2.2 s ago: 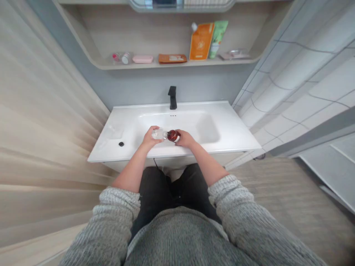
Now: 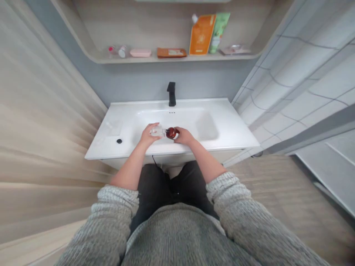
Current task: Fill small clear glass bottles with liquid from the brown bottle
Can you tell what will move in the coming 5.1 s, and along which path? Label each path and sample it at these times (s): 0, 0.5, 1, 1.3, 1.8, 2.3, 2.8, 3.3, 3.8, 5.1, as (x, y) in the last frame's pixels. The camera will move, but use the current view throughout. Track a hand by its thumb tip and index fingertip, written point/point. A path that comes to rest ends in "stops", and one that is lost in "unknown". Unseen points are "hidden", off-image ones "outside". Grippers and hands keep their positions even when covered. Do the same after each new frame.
small clear glass bottle: (158, 132) (157, 132) (157, 132) (157, 132) (157, 131) (158, 128) (158, 127) (159, 126) (159, 125) (164, 118)
left hand: (162, 137)/(159, 124) (162, 137)/(160, 124) (163, 137)/(160, 124) (162, 137)/(160, 124) (162, 137)/(160, 124) (162, 134)/(161, 121) (163, 133)/(163, 120) (163, 132)/(163, 119) (163, 132)/(164, 118) (166, 127)/(170, 113)

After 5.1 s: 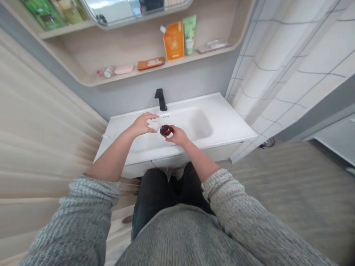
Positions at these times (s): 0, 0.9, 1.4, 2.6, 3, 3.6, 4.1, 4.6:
small clear glass bottle: (154, 124) (156, 121) (158, 120) (162, 120) (162, 120) (161, 120) (149, 131) (147, 137)
left hand: (157, 132)/(159, 118) (158, 129)/(162, 116) (159, 128)/(165, 116) (160, 127)/(170, 119) (159, 127)/(171, 119) (160, 127)/(170, 117) (153, 130)/(148, 127) (152, 140)/(146, 131)
right hand: (166, 140)/(167, 129) (166, 138)/(168, 126) (167, 138)/(168, 125) (166, 137)/(169, 125) (166, 137)/(168, 125) (166, 137)/(169, 125) (166, 138)/(169, 125) (168, 135)/(173, 125)

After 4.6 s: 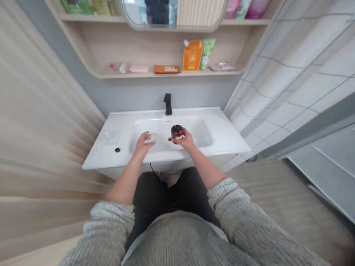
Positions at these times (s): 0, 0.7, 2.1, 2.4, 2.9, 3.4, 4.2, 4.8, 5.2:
brown bottle with white label: (177, 134) (224, 128) stops
small clear glass bottle: (150, 138) (154, 139) (161, 141) (165, 139) (165, 140) (165, 140) (165, 142) stops
white pump cap: (106, 133) (106, 133) (106, 133) (106, 133) (100, 141) (93, 151) (157, 139) (161, 140) (162, 138)
left hand: (156, 142)/(150, 132) (158, 144)/(153, 134) (162, 146)/(159, 135) (160, 140)/(157, 133) (98, 151)/(90, 149) (97, 151)/(91, 150) (160, 140)/(158, 138) (161, 142)/(163, 139) (161, 141)/(163, 136)
right hand: (172, 139)/(177, 130) (217, 128)/(225, 124) (162, 149)/(162, 135) (163, 147)/(165, 136) (163, 146)/(166, 136) (163, 148)/(164, 136) (163, 150)/(162, 137) stops

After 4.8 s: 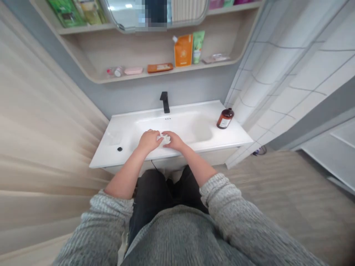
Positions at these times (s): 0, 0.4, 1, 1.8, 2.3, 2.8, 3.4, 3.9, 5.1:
small clear glass bottle: (166, 140) (167, 140) (167, 140) (166, 140) (143, 148) (124, 150) (104, 151) stops
white pump cap: (160, 137) (161, 136) (162, 136) (162, 138) (137, 149) (118, 148) (96, 147) stops
small black screw cap: (120, 149) (120, 149) (120, 149) (120, 149) (120, 149) (120, 149) (121, 149) (148, 141) (147, 139)
left hand: (160, 139)/(161, 136) (160, 139)/(161, 134) (163, 139)/(161, 136) (161, 141)/(164, 138) (146, 150)/(140, 144) unknown
right hand: (163, 147)/(161, 135) (163, 146)/(161, 135) (163, 146)/(162, 134) (164, 147)/(161, 135) (162, 146)/(161, 139) (164, 142)/(163, 140) (164, 141)/(164, 140) (164, 141)/(164, 140) (217, 121)/(224, 118)

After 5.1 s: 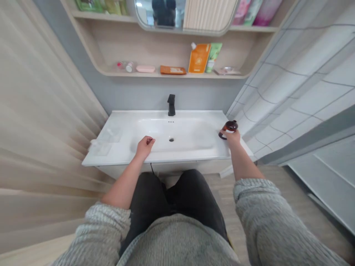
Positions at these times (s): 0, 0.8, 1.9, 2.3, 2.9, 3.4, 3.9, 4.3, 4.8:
brown bottle with white label: (228, 130) (179, 142) (178, 147) (177, 147) (178, 148) (178, 148) (180, 149) (136, 149) (117, 149)
small black screw cap: (149, 140) (149, 141) (171, 136) (170, 136) (172, 136) (172, 135) (170, 138) (123, 139) (106, 139)
left hand: (155, 140)/(153, 141) (155, 140)/(152, 140) (178, 136)/(177, 136) (175, 136)/(176, 135) (173, 140)/(180, 132) (176, 139)/(177, 133) (174, 140)/(175, 136) (128, 138)/(124, 133) (112, 139)/(111, 135)
right hand: (221, 131)/(228, 129) (172, 146)/(176, 139) (170, 151)/(172, 141) (169, 151)/(171, 142) (169, 152)/(170, 140) (169, 152)/(170, 140) (169, 154)/(169, 140) (175, 142)/(173, 139) (175, 145)/(172, 142)

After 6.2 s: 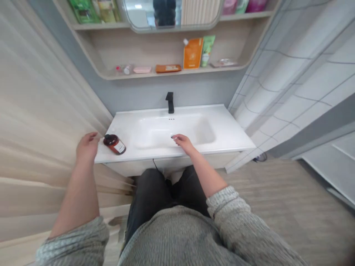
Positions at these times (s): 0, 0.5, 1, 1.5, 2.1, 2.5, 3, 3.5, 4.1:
small clear glass bottle: (104, 148) (130, 145) (153, 142) (173, 139) (169, 141) stops
right hand: (174, 139)/(173, 138) (174, 139)/(173, 139) (173, 142)/(172, 136) (170, 146)/(172, 135) (166, 147)/(167, 136) stops

